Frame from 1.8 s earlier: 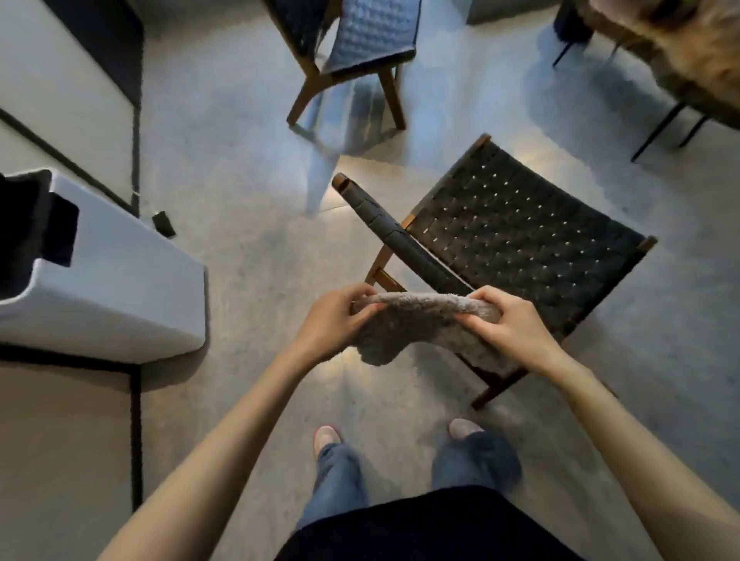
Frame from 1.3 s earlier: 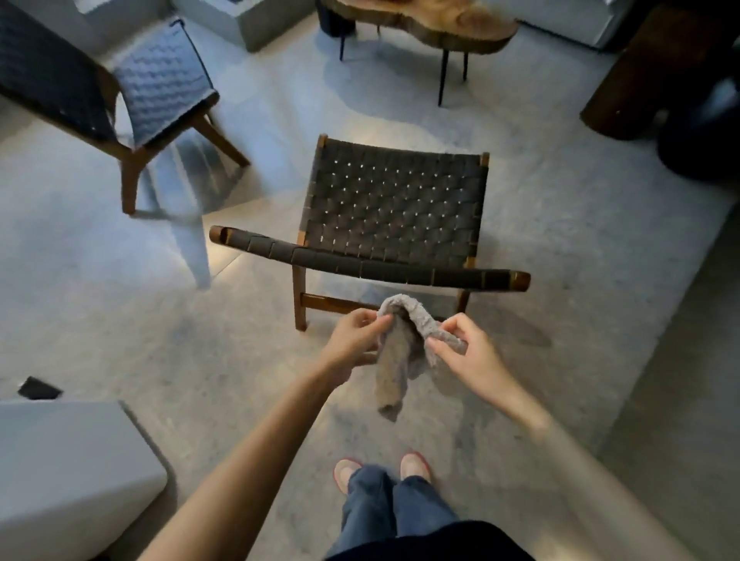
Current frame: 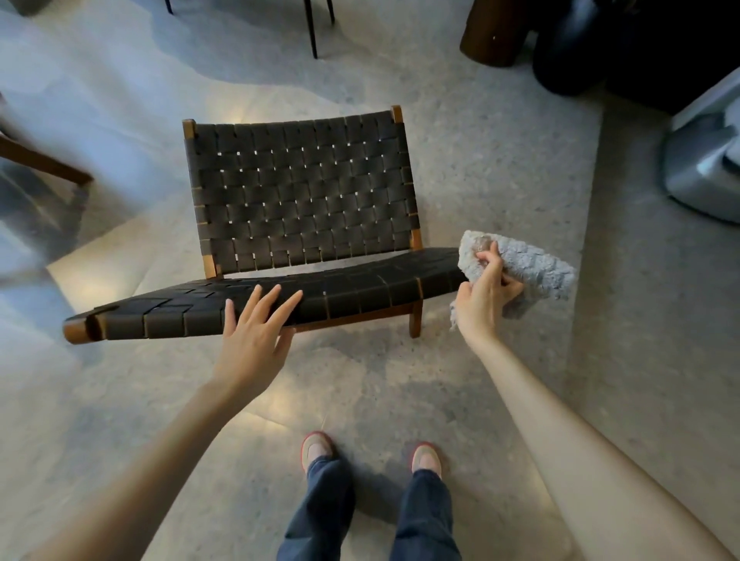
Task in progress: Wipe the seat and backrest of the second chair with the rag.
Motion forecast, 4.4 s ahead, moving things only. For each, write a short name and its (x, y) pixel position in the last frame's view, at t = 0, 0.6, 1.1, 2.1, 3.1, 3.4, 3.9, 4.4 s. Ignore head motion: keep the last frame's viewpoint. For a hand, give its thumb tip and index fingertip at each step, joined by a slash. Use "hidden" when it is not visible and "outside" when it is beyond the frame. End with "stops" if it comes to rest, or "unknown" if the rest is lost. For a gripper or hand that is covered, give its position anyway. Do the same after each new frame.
gray rag: (509, 266) (254, 304) (77, 323) (200, 309) (493, 244) (509, 253) (507, 254) (482, 337)
left hand: (292, 324)/(296, 285) (93, 371)/(73, 313) (6, 417)/outside (143, 350)/(119, 295) (421, 314)/(401, 267) (421, 312)/(403, 268) (420, 317)/(399, 272) (464, 359)/(452, 316)
right hand: (474, 286)/(485, 252) (224, 343)/(207, 287) (38, 338)/(31, 324) (213, 335)/(185, 294) (485, 250)/(489, 230) (509, 283)/(512, 253) (512, 283)/(509, 245) (487, 368)/(490, 336)

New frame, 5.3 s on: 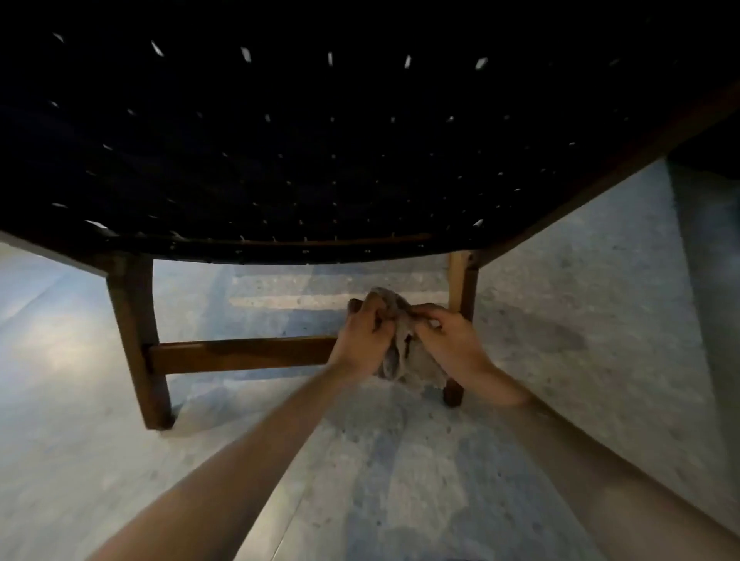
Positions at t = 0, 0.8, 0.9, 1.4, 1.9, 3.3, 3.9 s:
gray rag: (400, 338) (395, 327) (395, 318) (445, 272) (595, 236) (699, 94) (508, 242)
left hand: (384, 318)/(387, 314) (402, 297)/(400, 289) (389, 281)/(392, 274) (429, 234)/(447, 234) (634, 180)/(622, 181) (681, 128)/(703, 46) (507, 255)/(500, 219)
right hand: (413, 321)/(399, 310) (397, 318)/(409, 315) (426, 302)/(427, 305) (417, 279)/(448, 249) (616, 231)/(616, 196) outside (528, 241)/(539, 212)

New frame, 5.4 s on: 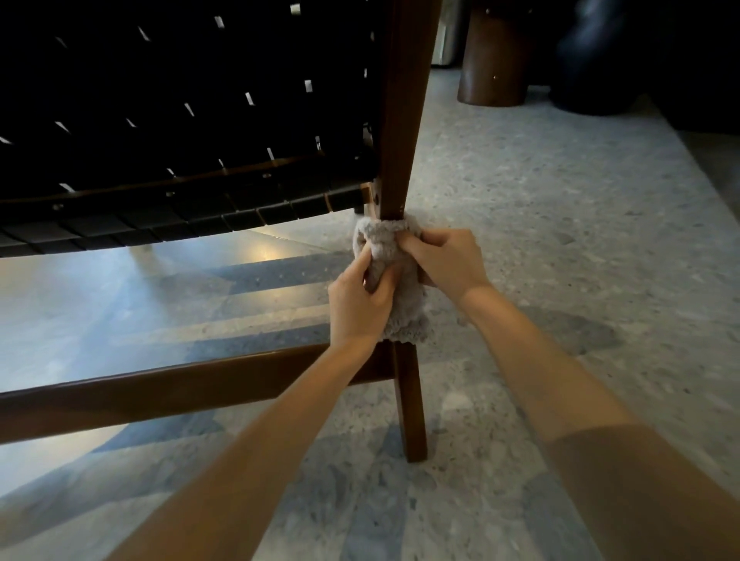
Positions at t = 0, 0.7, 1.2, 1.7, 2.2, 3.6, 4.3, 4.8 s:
gray rag: (393, 272) (392, 360) (414, 405) (270, 374) outside hidden hidden outside
left hand: (391, 265)/(388, 251) (402, 383)/(404, 344) (392, 422)/(398, 384) (240, 374)/(235, 338) outside unknown
right hand: (396, 235)/(402, 259) (417, 372)/(421, 393) (431, 415)/(437, 416) (302, 320)/(312, 316) (50, 259)/(53, 266) unknown

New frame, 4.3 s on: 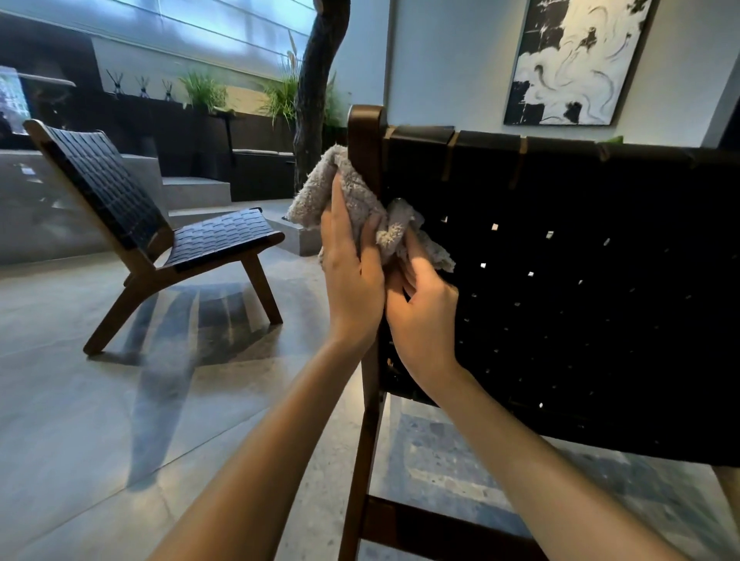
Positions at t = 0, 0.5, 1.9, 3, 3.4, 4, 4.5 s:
gray rag: (368, 217) (377, 352) (368, 441) (403, 553) (447, 539) (489, 542) outside
left hand: (367, 227)/(333, 181) (362, 351)/(368, 332) (370, 424)/(376, 415) (388, 535)/(371, 515) (418, 538)/(408, 487) (448, 552)/(438, 487) outside/(526, 524)
right hand: (386, 268)/(405, 222) (388, 359)/(389, 331) (374, 423)/(381, 402) (421, 505)/(444, 529) (509, 520)/(519, 521) outside/(459, 495) outside/(546, 527)

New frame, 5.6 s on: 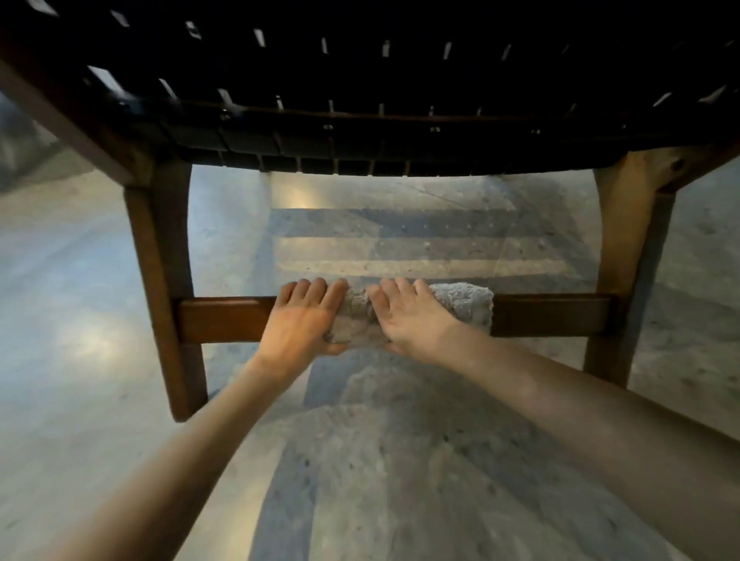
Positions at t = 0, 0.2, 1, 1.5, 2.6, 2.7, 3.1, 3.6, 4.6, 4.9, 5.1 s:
gray rag: (399, 313) (318, 316) (482, 317) (499, 282) (599, 232) (618, 235) outside hidden hidden hidden outside
left hand: (344, 356)/(333, 293) (254, 360)/(249, 296) (454, 309)/(454, 274) (521, 283)/(511, 192) (588, 152)/(566, 146) (589, 145)/(572, 151) outside unknown
right hand: (379, 323)/(369, 274) (300, 340)/(282, 277) (500, 323)/(474, 278) (589, 279)/(557, 221) (670, 183)/(737, 134) (672, 178)/(700, 127) outside unknown

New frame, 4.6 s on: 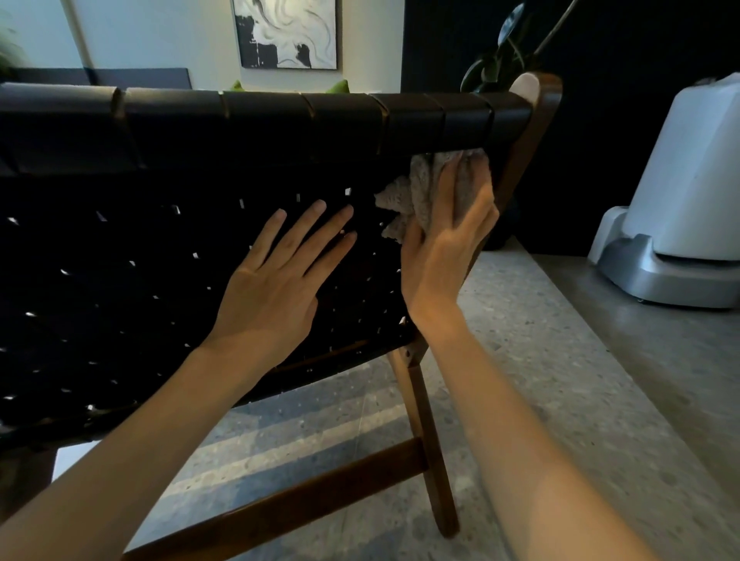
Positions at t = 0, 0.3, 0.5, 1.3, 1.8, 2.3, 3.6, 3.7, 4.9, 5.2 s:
gray rag: (430, 194) (430, 201) (404, 262) (405, 220) (366, 249) (352, 342) (284, 357) (255, 329) (200, 373) (43, 238)
left hand: (309, 282)/(347, 223) (300, 285)/(342, 229) (289, 300)/(329, 243) (238, 299)/(267, 218) (224, 299)/(259, 233) (203, 322)/(237, 257) (129, 343)/(147, 276) (117, 337)/(117, 267) (25, 382)/(8, 293) outside
right hand: (428, 205)/(442, 155) (421, 222)/(430, 190) (398, 281)/(398, 255) (405, 247)/(398, 211) (346, 264)/(341, 244) (347, 359)/(336, 341) (279, 377)/(265, 358) (240, 353)/(221, 336) (199, 392)/(166, 376) (36, 253)/outside

